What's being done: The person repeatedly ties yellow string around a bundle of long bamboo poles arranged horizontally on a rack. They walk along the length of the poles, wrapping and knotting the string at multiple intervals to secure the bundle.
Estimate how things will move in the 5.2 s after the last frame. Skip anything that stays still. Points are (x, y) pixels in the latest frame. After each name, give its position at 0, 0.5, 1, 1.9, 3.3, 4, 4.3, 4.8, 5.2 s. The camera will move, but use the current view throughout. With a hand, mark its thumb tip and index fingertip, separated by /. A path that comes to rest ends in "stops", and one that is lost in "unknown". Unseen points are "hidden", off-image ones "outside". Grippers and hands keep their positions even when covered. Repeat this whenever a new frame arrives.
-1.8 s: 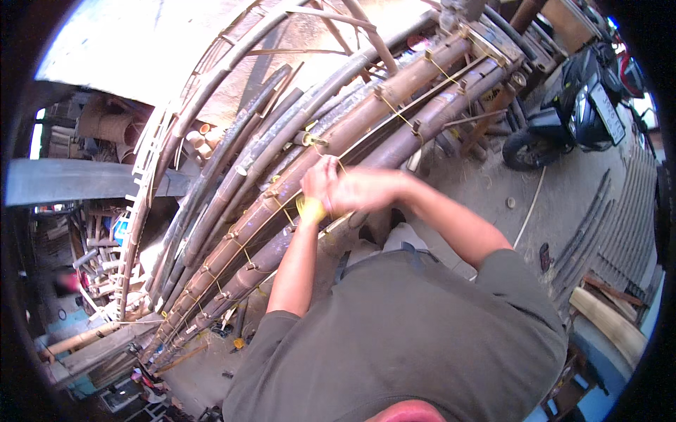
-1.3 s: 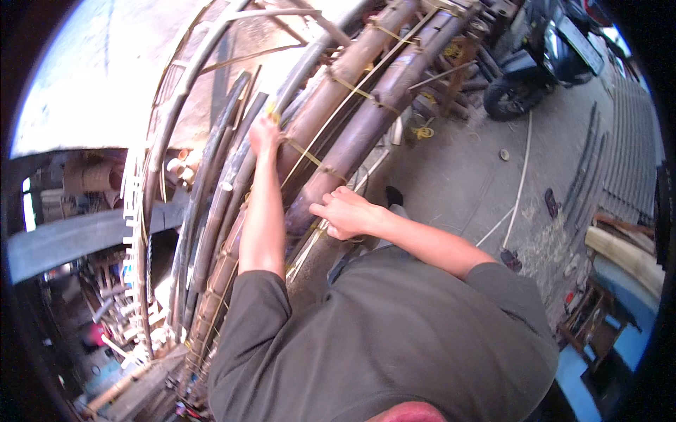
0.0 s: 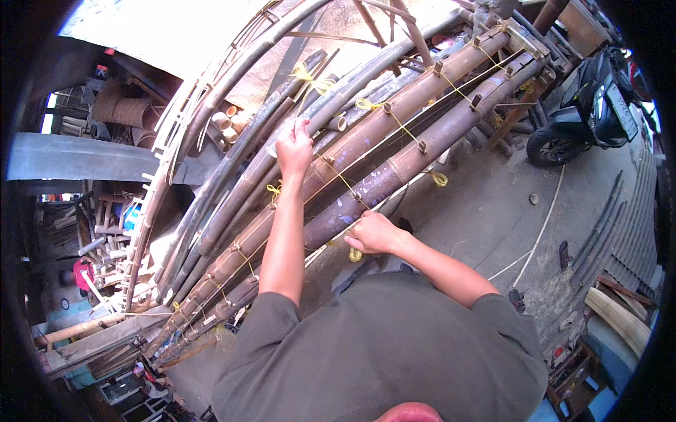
yellow string bundle: (355, 253) (371, 216) (371, 216) hidden hidden hidden hidden hidden hidden
yellow string bundle: hidden hidden (239, 207) (297, 278) hidden hidden hidden hidden hidden
yellow string bundle: hidden hidden hidden hidden (206, 277) (202, 204) (231, 207) hidden hidden
yellow string bundle: hidden hidden hidden hidden hidden (246, 327) (247, 322) (278, 296) (278, 296)
left hand: (301, 123)/(310, 124) (268, 200)/(271, 201) (290, 214)/(293, 209) (252, 200)/(253, 194) (259, 254)/(260, 249) (224, 212)/(228, 209) (227, 207)/(232, 199) (210, 266)/(214, 262) (233, 278)/(236, 274)
right hand: (348, 242)/(361, 239) (325, 239)/(314, 246) (245, 195)/(262, 204) (271, 301)/(274, 294) (215, 249)/(232, 240) (265, 303)/(279, 302) (268, 298)/(277, 298) (246, 317)/(245, 311) (195, 269)/(210, 260)

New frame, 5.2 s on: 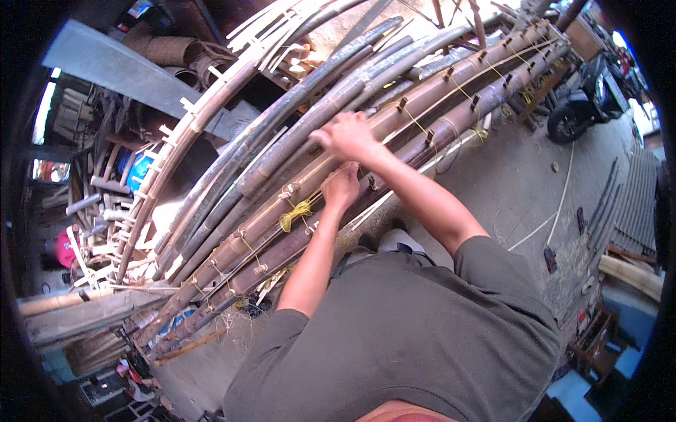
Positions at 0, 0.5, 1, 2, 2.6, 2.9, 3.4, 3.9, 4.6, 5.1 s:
yellow string bundle: (295, 214) (310, 211) (373, 74) hidden hidden hidden hidden hidden hidden hidden
yellow string bundle: hidden hidden hidden (230, 205) (235, 182) (290, 164) hidden hidden hidden hidden
yellow string bundle: hidden hidden hidden hidden hidden hidden (234, 266) (210, 290) (223, 203) (239, 219)
yellow string bundle: hidden hidden hidden hidden hidden hidden hidden (261, 314) (258, 295) (270, 289)
left hand: (356, 165)/(351, 167) (353, 154)/(356, 157) (358, 108)/(359, 105) (302, 206)/(304, 206) (273, 174)/(282, 175) (281, 171)/(282, 175) (266, 246)/(263, 240) (257, 247)/(262, 243) (225, 204)/(228, 205) (227, 281)/(228, 270)
right hand: (317, 135)/(334, 133) (368, 219)/(385, 222) (372, 222)/(385, 225) (263, 184)/(278, 172) (312, 268)/(329, 264) (309, 269)/(312, 263) (244, 262)/(242, 265) (229, 286)/(246, 288) (267, 298)/(265, 289) (185, 274)/(195, 277)

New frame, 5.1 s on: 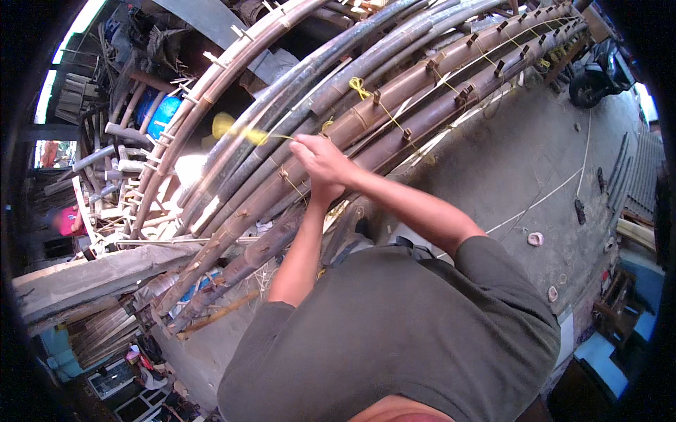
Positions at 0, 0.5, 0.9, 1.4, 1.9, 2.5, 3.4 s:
yellow string bundle: (396, 178) (414, 169) (428, 162) hidden hidden hidden hidden
yellow string bundle: (237, 130) (289, 109) (319, 100) hidden hidden hidden hidden
yellow string bundle: hidden (350, 225) (350, 223) (371, 207) hidden hidden hidden
yellow string bundle: hidden hidden hidden (338, 172) (252, 233) (282, 134) (334, 104)
yellow string bundle: hidden hidden hidden hidden (271, 194) (332, 252) hidden
left hand: (346, 164)/(344, 153) (340, 156)/(343, 157) (316, 106)/(317, 110) (310, 196)/(310, 189) (303, 197)/(307, 195) (289, 141)/(289, 145) (304, 88)/(307, 96)
right hand: (293, 145)/(300, 157) (347, 215)/(369, 214) (347, 208)/(361, 205) (330, 183)/(321, 188) (250, 170)/(263, 186) (323, 242)/(335, 248) (443, 197)/(435, 206)

